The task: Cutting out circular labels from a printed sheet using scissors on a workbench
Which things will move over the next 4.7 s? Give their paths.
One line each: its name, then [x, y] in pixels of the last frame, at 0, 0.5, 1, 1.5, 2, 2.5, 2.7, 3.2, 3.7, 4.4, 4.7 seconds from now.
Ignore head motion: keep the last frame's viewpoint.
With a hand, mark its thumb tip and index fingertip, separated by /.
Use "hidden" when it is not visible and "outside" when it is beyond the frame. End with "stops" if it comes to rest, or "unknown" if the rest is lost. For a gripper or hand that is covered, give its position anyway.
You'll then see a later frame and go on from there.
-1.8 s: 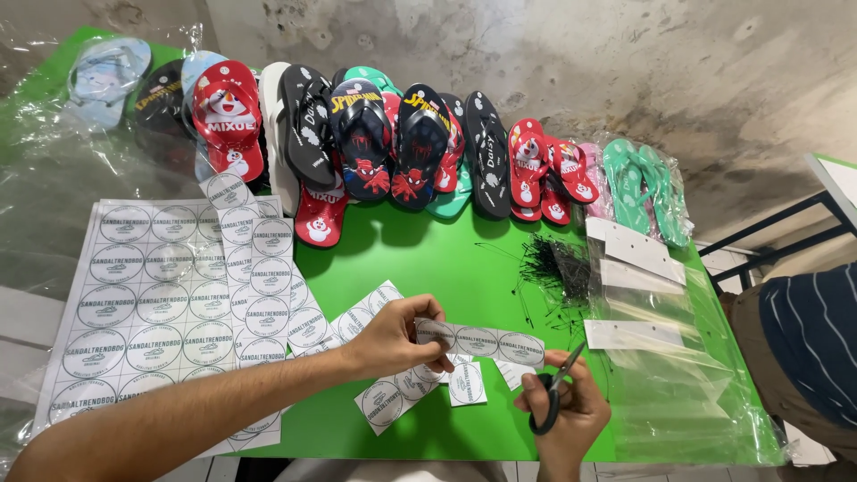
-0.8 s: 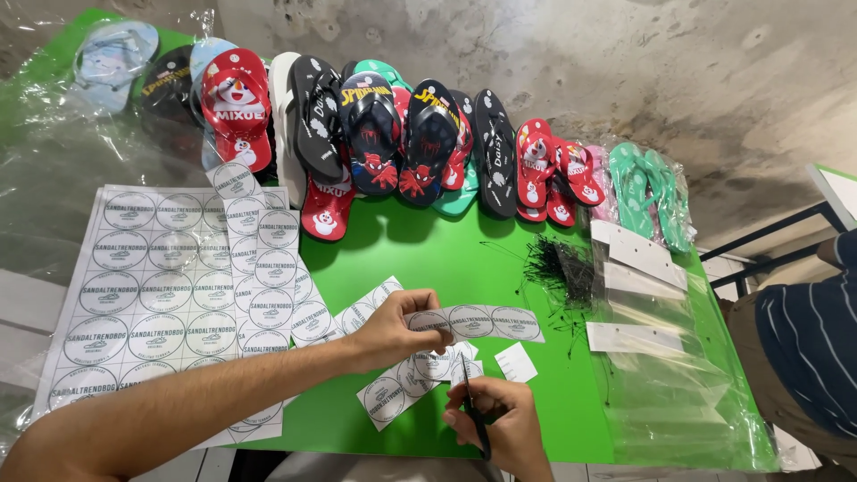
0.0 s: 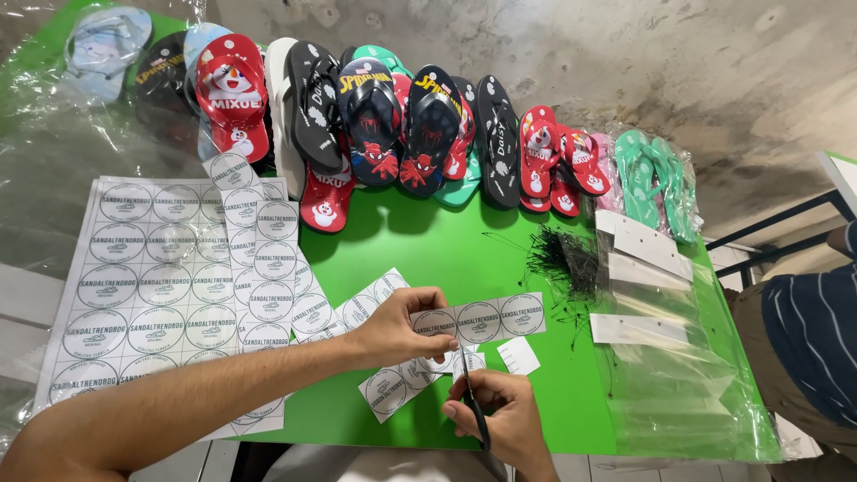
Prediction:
short paper label strip: [478, 321] [479, 323] [480, 321] [472, 322] [477, 327] [480, 332] [479, 332] [477, 335] [479, 338] stops
left hand: [460, 344]/[442, 328] [461, 345]/[445, 330] [462, 347]/[445, 319] [462, 349]/[450, 321] [463, 355]/[464, 333] [463, 358]/[464, 333] [461, 340]/[456, 332] [461, 345]/[443, 350] [464, 347]/[442, 353] [465, 354]/[449, 361] [464, 355]/[445, 360]

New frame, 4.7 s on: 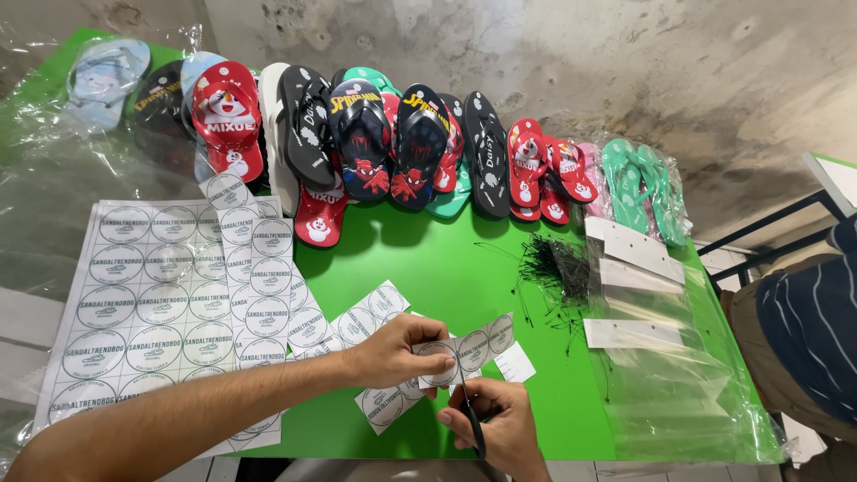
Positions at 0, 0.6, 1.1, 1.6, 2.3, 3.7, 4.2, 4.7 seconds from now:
black-handled scissors: [467, 402] [468, 403] [467, 402] [467, 402] [511, 391] [536, 392] [540, 390] [541, 403]
short paper label strip: [470, 351] [474, 356] [466, 356] [463, 356] [489, 332] [506, 305] [514, 317] [521, 376]
single square paper label: hidden hidden hidden hidden [437, 361] [455, 371] [455, 371] hidden
left hand: [456, 363]/[437, 369] [457, 369]/[436, 372] [458, 373]/[430, 371] [454, 373]/[456, 370] [446, 368]/[469, 352] [507, 323]/[489, 293] [520, 298]/[513, 290] [528, 365]/[511, 366]
right hand: [437, 414]/[449, 415] [438, 412]/[448, 411] [437, 413]/[445, 406] [438, 412]/[449, 411] [480, 389]/[490, 382] [508, 390]/[515, 379] [512, 388]/[523, 382] [509, 396]/[527, 394]

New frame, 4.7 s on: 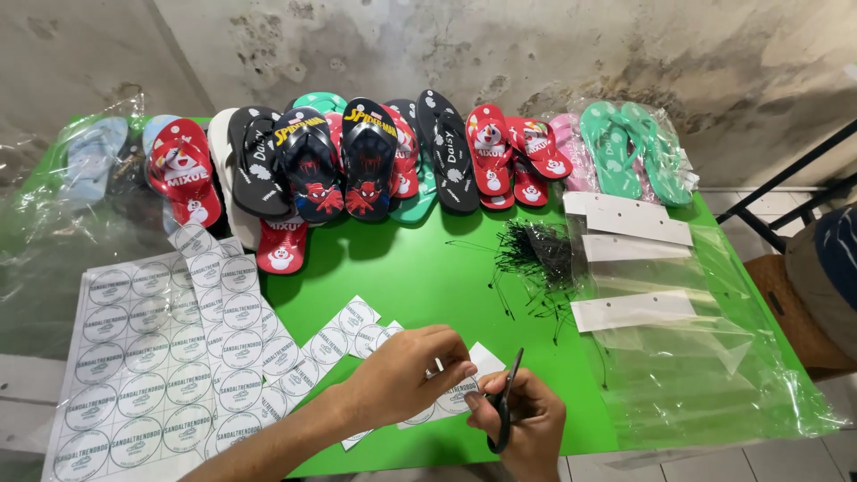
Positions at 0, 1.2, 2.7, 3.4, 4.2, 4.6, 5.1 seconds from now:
black-handled scissors: [503, 402] [466, 415] [436, 433] stops
short paper label strip: [455, 380] [412, 356] [407, 369] [400, 368] stops
left hand: [473, 366]/[458, 369] [408, 378]/[405, 364] [415, 384]/[423, 378] [409, 381]/[399, 406] [407, 384]/[418, 387] [410, 384]/[395, 408] [404, 382]/[413, 384]
right hand: [469, 398]/[488, 394] [433, 436]/[441, 415] [404, 449]/[417, 439] stops

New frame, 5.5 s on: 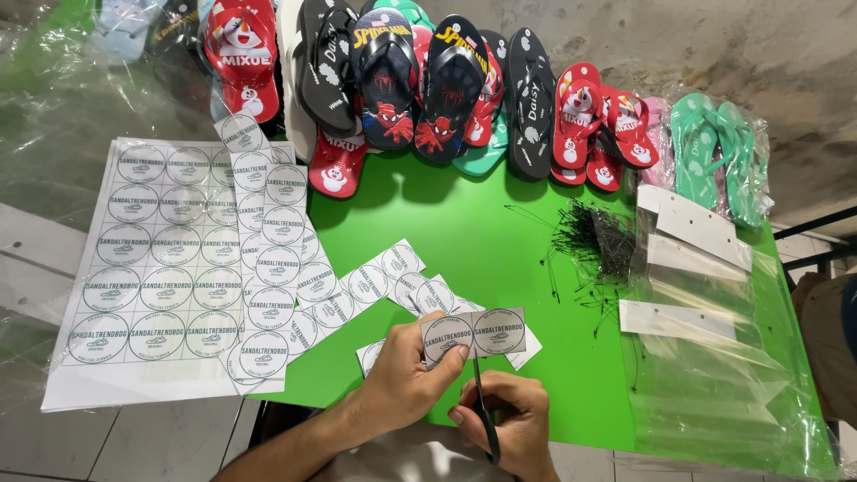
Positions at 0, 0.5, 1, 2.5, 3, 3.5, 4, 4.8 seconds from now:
short paper label strip: [473, 335] [474, 335] [476, 337] [475, 341] [477, 345] [479, 346] [479, 348] [481, 353]

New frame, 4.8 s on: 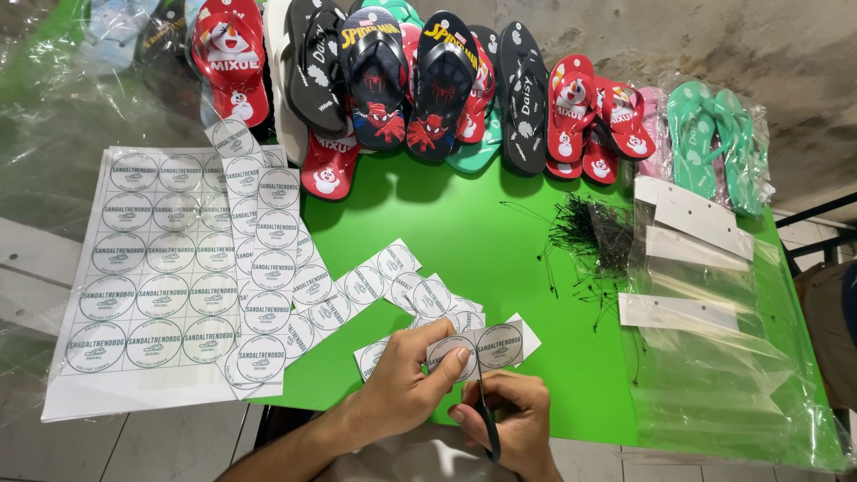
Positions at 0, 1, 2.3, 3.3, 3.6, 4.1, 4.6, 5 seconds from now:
short paper label strip: [475, 352] [477, 357] [478, 358] [479, 357] [478, 357] [477, 358] [477, 359] [453, 369]

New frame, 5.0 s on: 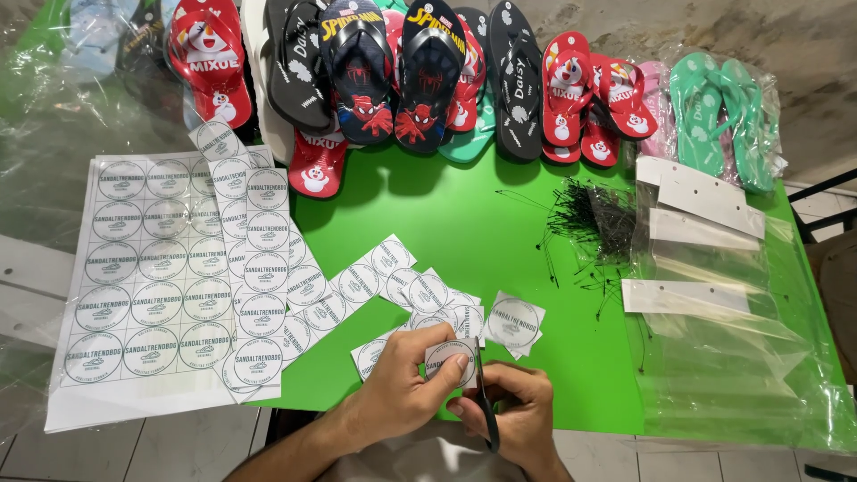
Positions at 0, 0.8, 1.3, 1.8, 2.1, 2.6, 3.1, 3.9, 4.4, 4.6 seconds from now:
black-handled scissors: [483, 396] [509, 382] [523, 359] [517, 364] [516, 365] [515, 363] [530, 376] [527, 374] stops
short paper label strip: [451, 364] [459, 360] [468, 353] [468, 353] [468, 353] [468, 353] hidden hidden hidden hidden
long paper label strip: [265, 273] [265, 273] [265, 273] [265, 273] [270, 271] [289, 304] [399, 341] [409, 330] [392, 330] [394, 368]
left hand: [462, 354]/[435, 372] [467, 362]/[444, 374] [404, 330]/[388, 313] [298, 283]/[255, 246] [296, 282]/[256, 240] [286, 267]/[278, 246] [385, 313]/[377, 396] [458, 361]/[452, 374] [462, 367]/[465, 357] [464, 384]/[473, 329]
right hand: [446, 402]/[464, 399] [472, 378]/[495, 363] [494, 356]/[515, 335] [487, 363]/[505, 341] [487, 363]/[503, 341] [486, 364]/[504, 341] [499, 384]/[514, 353] [491, 379]/[507, 350] stops

